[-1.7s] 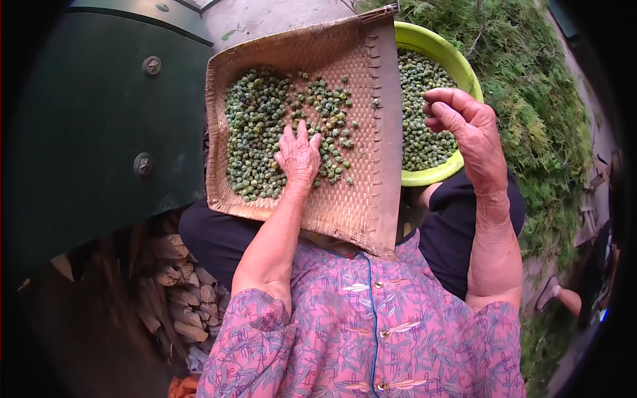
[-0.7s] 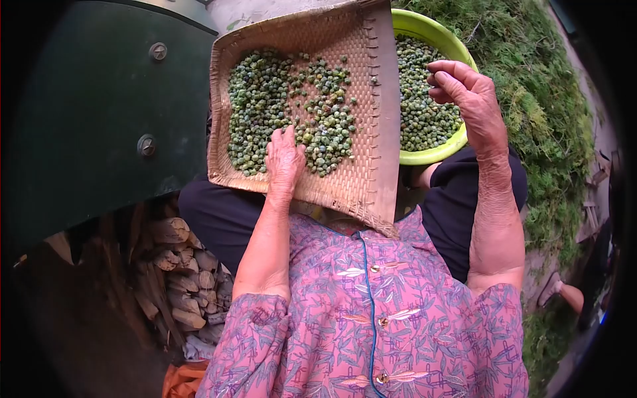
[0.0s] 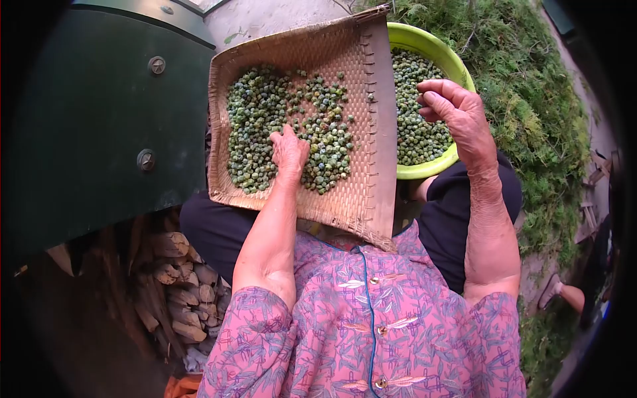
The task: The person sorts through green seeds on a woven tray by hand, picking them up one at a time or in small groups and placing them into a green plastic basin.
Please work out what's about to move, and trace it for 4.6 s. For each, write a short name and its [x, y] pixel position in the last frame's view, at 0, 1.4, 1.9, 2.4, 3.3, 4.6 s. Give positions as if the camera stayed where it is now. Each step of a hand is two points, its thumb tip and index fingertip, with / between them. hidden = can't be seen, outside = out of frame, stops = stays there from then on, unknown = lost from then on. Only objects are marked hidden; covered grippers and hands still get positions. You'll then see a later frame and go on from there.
left hand: [301, 143]/[291, 132] [325, 173]/[328, 149] [260, 188]/[261, 173] [250, 174]/[251, 165] [293, 188]/[298, 176] [302, 191]/[302, 180]
right hand: [428, 94]/[419, 87] [360, 147]/[359, 144] [332, 192]/[320, 185] [311, 179]/[319, 174] [300, 185]/[303, 187] [343, 160]/[349, 157]

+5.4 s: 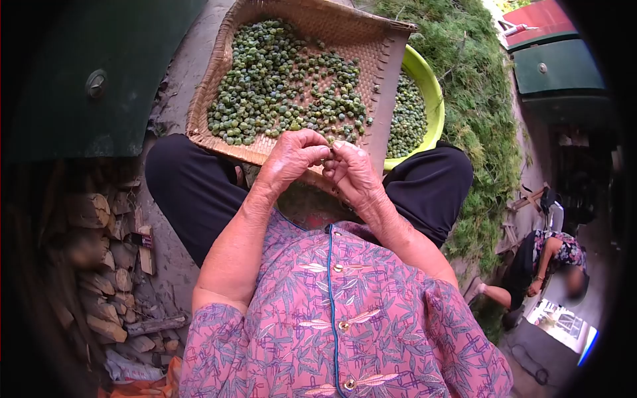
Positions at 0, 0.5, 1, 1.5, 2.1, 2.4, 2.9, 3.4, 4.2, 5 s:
left hand: [328, 150]/[328, 150] [308, 157]/[317, 147] [311, 156]/[316, 148] [315, 156]/[317, 149] [329, 160]/[323, 151] [323, 162]/[317, 155] [315, 159]/[320, 153] [304, 133]/[309, 126] [261, 109]/[259, 102] [259, 108]/[257, 101]
right hand: [336, 142]/[333, 146] [324, 215]/[312, 210] [343, 159]/[342, 153] [339, 158]/[340, 152] [341, 151]/[337, 151] [344, 157]/[341, 157] [344, 171]/[338, 167] [353, 150]/[342, 142] [315, 134]/[308, 126] [332, 129]/[327, 122]

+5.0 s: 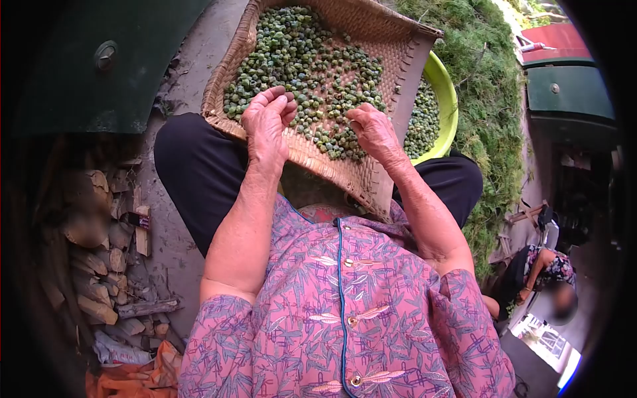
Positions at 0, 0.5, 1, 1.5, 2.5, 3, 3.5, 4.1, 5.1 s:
left hand: [283, 95]/[281, 88] [288, 98]/[288, 90] [305, 104]/[307, 97] [313, 112]/[317, 105] [314, 111]/[317, 104] [314, 110]/[317, 103] [315, 114]/[316, 106] [219, 32]/[223, 26] [299, 71]/[300, 68]
right hand: [353, 125]/[348, 118] [353, 114]/[349, 109] [342, 128]/[342, 125] [340, 124]/[342, 121] [340, 125]/[339, 124] [344, 127]/[345, 125] [329, 186]/[324, 178] [361, 134]/[361, 124] [363, 115]/[364, 111]

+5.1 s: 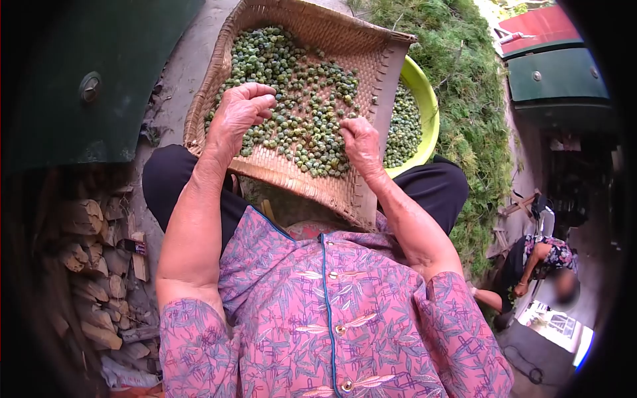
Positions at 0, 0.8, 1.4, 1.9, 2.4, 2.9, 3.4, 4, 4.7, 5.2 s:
left hand: [272, 96]/[274, 92] [291, 116]/[293, 112] [308, 141]/[306, 140] [289, 157]/[297, 148] [280, 142]/[288, 131] [282, 138]/[289, 128] [280, 135]/[289, 127] [294, 135]/[295, 123] [314, 147]/[314, 141] [299, 162]/[309, 150]
right hand: [341, 131]/[341, 126] [326, 123]/[330, 121] [314, 142]/[317, 140] [302, 211]/[302, 205] [341, 145]/[338, 141] [315, 159]/[313, 144] [364, 120]/[364, 116] [347, 131]/[348, 127] [321, 144]/[320, 146] [316, 208]/[309, 205]

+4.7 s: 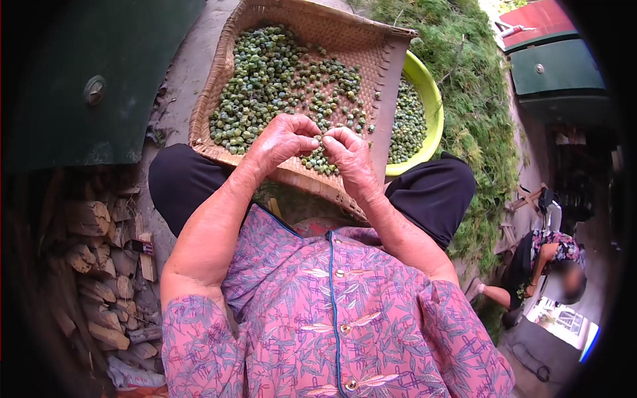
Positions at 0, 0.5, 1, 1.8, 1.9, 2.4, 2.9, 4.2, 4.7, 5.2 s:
left hand: [317, 143]/[317, 136] [304, 158]/[313, 146] [302, 148]/[306, 137] [303, 147]/[306, 135] [303, 146]/[306, 135] [302, 144]/[305, 136] [298, 133]/[301, 125] [270, 84]/[275, 77] [272, 88]/[277, 81] [281, 93]/[285, 86]
right hand: [324, 139]/[323, 142] [321, 203]/[314, 201] [366, 146]/[366, 139] [345, 143]/[344, 139] [349, 143]/[347, 140] [371, 143]/[369, 137] [334, 152]/[326, 143] [314, 148]/[307, 139] [309, 120]/[311, 100] [358, 87]/[359, 80]

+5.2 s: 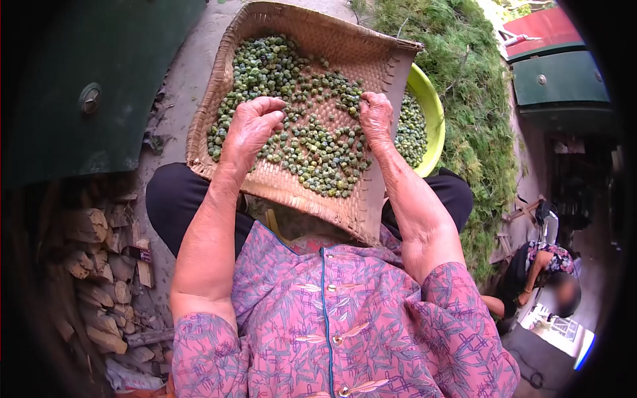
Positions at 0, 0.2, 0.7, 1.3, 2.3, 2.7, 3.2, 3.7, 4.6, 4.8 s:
small green seed: hidden hidden [348, 124] [321, 142] [326, 148] [325, 151] [315, 143] [314, 144] hidden hidden
left hand: [281, 113]/[286, 105] [285, 115]/[288, 107] [300, 131]/[302, 122] [317, 148]/[314, 147] [324, 156]/[321, 151] [324, 158]/[321, 156] [312, 144]/[317, 141] [312, 148]/[318, 140] [312, 172]/[329, 157] [314, 166]/[328, 154]
right hand: [361, 103]/[362, 95] [357, 104]/[357, 97] [352, 122]/[349, 121] [324, 147]/[322, 147] [330, 153]/[328, 149] [328, 154]/[326, 151] [350, 149]/[346, 146] [314, 220]/[303, 216] [350, 106]/[349, 100] [340, 93]/[336, 88]

